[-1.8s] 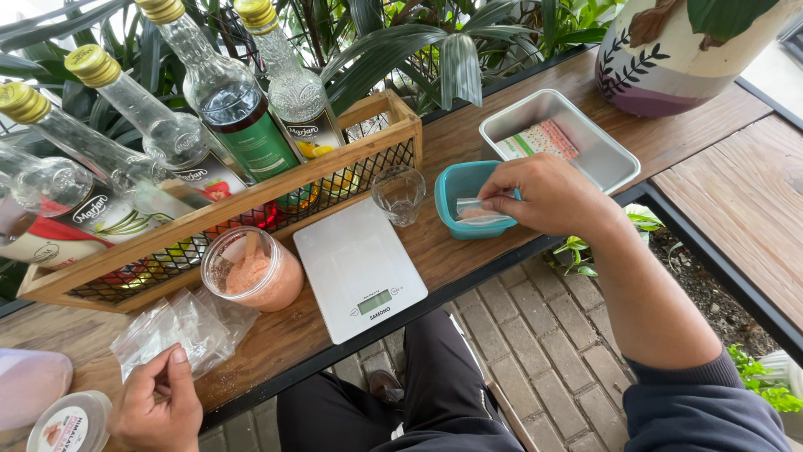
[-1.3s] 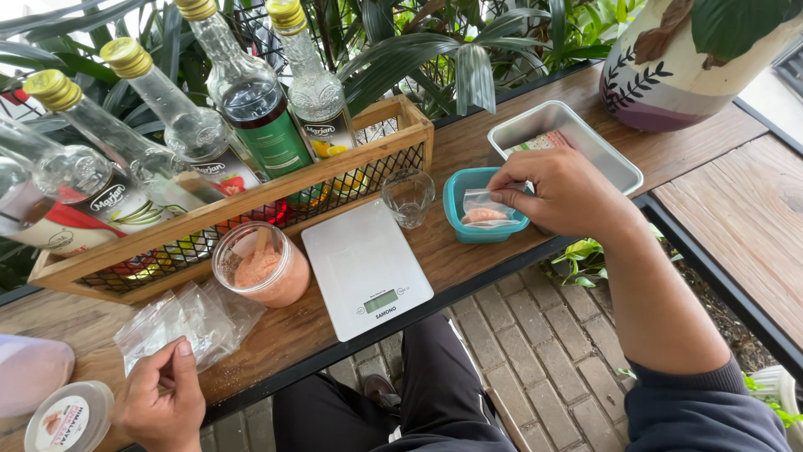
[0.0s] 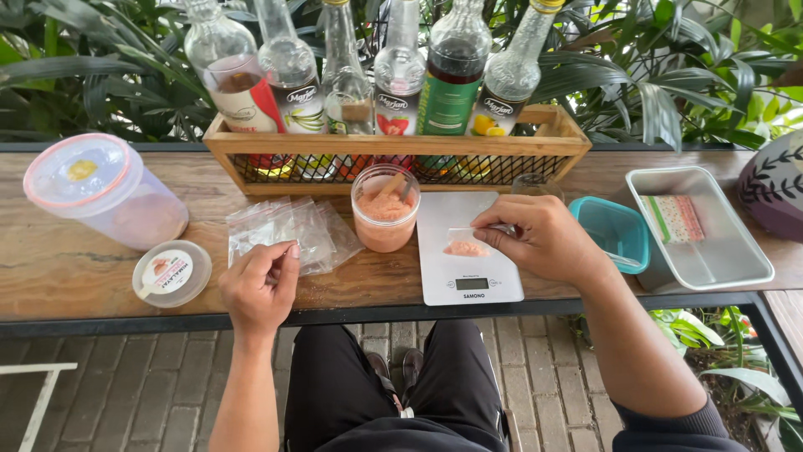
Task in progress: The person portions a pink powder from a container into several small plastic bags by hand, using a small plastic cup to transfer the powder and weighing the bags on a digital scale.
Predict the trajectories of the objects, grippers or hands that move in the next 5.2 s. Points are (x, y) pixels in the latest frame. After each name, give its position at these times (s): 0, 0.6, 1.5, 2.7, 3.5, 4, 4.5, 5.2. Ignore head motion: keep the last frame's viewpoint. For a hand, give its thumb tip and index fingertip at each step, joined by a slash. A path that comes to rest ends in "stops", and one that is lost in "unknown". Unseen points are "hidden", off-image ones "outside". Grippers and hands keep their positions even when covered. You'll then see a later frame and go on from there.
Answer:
small zip bag of pink powder: (467, 242) (458, 239) (451, 229) (451, 229) (451, 229) (454, 229) (446, 234) (393, 264)
left hand: (293, 245)/(294, 248) (290, 244)/(291, 248) (286, 244)/(291, 246) (287, 246)/(290, 249) (287, 243)/(290, 246) (287, 244)/(289, 247) (289, 245)/(295, 249) (398, 260)/(392, 234)
right hand: (476, 230)/(474, 230) (464, 216)/(461, 213) (466, 218)/(458, 191) (500, 242)/(500, 247) (464, 215)/(452, 198) (458, 208)/(451, 198) (455, 222)/(451, 222) (407, 247)/(400, 247)

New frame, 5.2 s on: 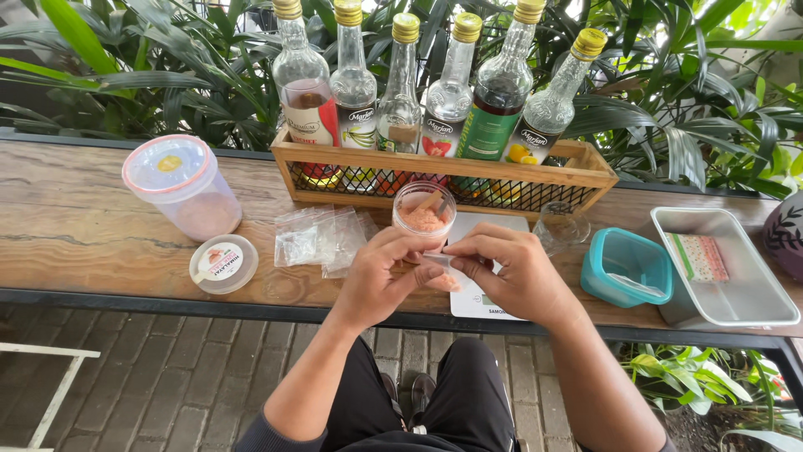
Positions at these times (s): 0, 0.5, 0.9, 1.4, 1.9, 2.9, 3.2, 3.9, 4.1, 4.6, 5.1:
small zip bag of pink powder: (438, 272) (431, 271) (428, 274) (428, 276) (426, 281) (424, 286) (423, 264) (422, 275) stops
left hand: (443, 268)/(439, 245) (434, 254)/(432, 252) (434, 257)/(429, 256) (438, 271)/(424, 267) (435, 281)/(413, 270) (435, 289)/(418, 274) (456, 301)/(406, 225) (435, 288)/(421, 241) (433, 291)/(426, 244) (442, 292)/(437, 250) (442, 285)/(435, 245)
right hand: (452, 258)/(446, 257) (446, 260)/(447, 259) (441, 262)/(444, 260) (436, 270)/(439, 267) (430, 286)/(434, 247) (435, 281)/(435, 286) (443, 261)/(435, 267) (454, 267)/(443, 276) (444, 271)/(435, 272) (443, 287)/(443, 270) (455, 271)/(446, 272)

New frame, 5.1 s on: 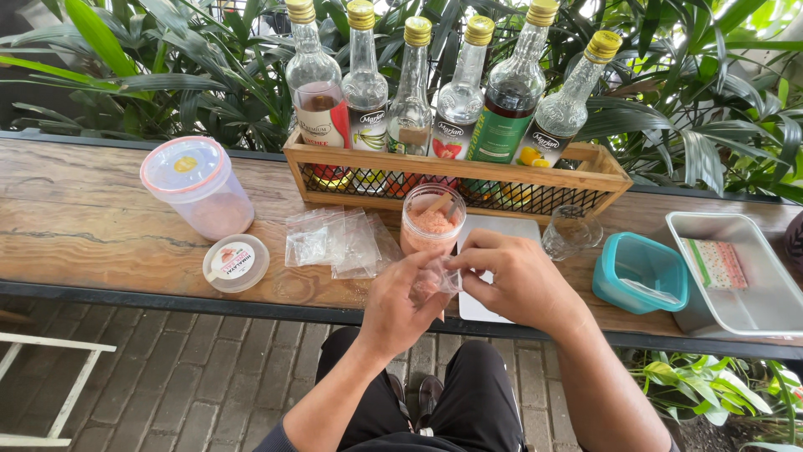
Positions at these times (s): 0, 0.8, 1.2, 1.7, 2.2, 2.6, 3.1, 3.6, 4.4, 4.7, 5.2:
small zip bag of pink powder: (433, 280) (446, 259) (463, 267) (460, 273) (475, 246) (486, 195) (459, 193) (449, 193) (435, 191) (443, 201) (443, 196)
left hand: (451, 288)/(445, 248) (455, 267)/(435, 237) (452, 273)/(451, 265) (450, 278)/(439, 264) (420, 252)/(419, 243) (361, 241)/(358, 246) (362, 248)/(358, 251) stops
right hand: (464, 273)/(455, 275) (457, 281)/(454, 274) (487, 274)/(475, 273) (484, 273)/(470, 272) (499, 250)/(493, 252) (509, 188)/(513, 198) (477, 177)/(485, 185) (466, 174)/(469, 174) (444, 167)/(445, 171) (448, 179)/(452, 185) (457, 179)/(456, 183)

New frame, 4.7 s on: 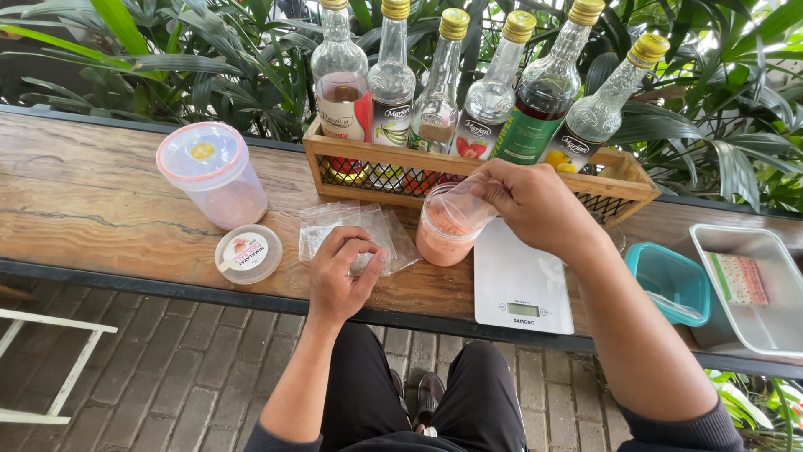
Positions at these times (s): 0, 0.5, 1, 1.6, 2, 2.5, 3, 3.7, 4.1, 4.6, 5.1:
right hand: (475, 180)/(477, 186) (484, 180)/(483, 184) (487, 176)/(479, 188) (493, 188)/(487, 185) (486, 182)/(475, 175) (486, 187)/(479, 179) (484, 210)/(486, 208) (485, 210)/(481, 206) (469, 204)/(465, 194) (457, 204)/(476, 206) (451, 212)/(480, 206)

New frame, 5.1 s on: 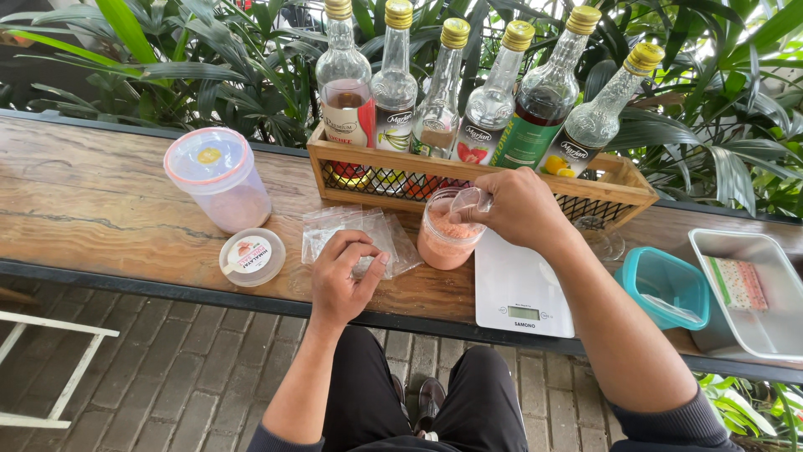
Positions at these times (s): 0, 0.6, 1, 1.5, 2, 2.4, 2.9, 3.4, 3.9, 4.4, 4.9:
small zip bag of pink powder: (469, 205) (471, 202) (437, 243) (404, 265) (363, 239) (359, 241) (359, 242) (361, 241) (370, 246) stops
left hand: (384, 250)/(378, 259) (384, 251)/(379, 257) (410, 270)/(399, 246) (377, 242)/(380, 250) (336, 214)/(342, 215) (340, 222)/(338, 213) (340, 231)/(339, 218) (344, 224)/(346, 222) (349, 224)/(347, 228) (373, 243)/(375, 240) (368, 246)/(367, 245)
right hand: (452, 215)/(480, 210) (466, 210)/(471, 210) (439, 244)/(449, 241) (418, 279)/(415, 274) (402, 303)/(402, 288) (359, 277)/(363, 260) (347, 285)/(355, 267) (355, 283)/(363, 261) (360, 282)/(367, 260) (381, 282)/(388, 260) (529, 283)/(537, 270)

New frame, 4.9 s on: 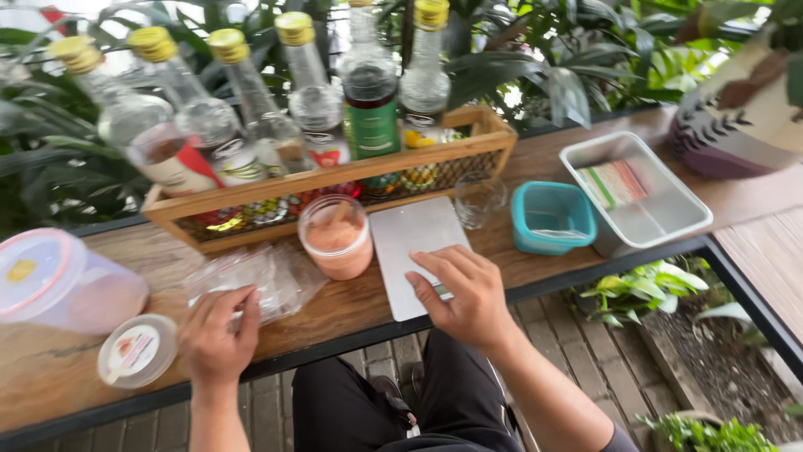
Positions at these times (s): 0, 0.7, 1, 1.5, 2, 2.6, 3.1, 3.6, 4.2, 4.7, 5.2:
small zip bag of pink powder: (557, 234) (557, 234) (557, 234) (549, 235) (555, 226) (568, 202) (536, 216) (459, 240) (421, 265) (420, 253) (420, 254)
left hand: (253, 293)/(253, 291) (369, 302)/(369, 303) (373, 301)/(371, 301) (374, 300)/(372, 300) (372, 301)/(372, 301) (372, 304)/(371, 303) (371, 304)/(370, 305) (369, 304)/(368, 304) (365, 304)/(364, 305) stops
right hand: (409, 274)/(412, 258) (580, 229)/(563, 216) (564, 225)/(556, 220) (553, 233)/(545, 233) (559, 212)/(548, 212) (581, 183)/(570, 176) (551, 194)/(537, 190) (475, 220)/(456, 219) (417, 241)/(418, 248) (404, 224)/(409, 224) (403, 229)/(410, 227)

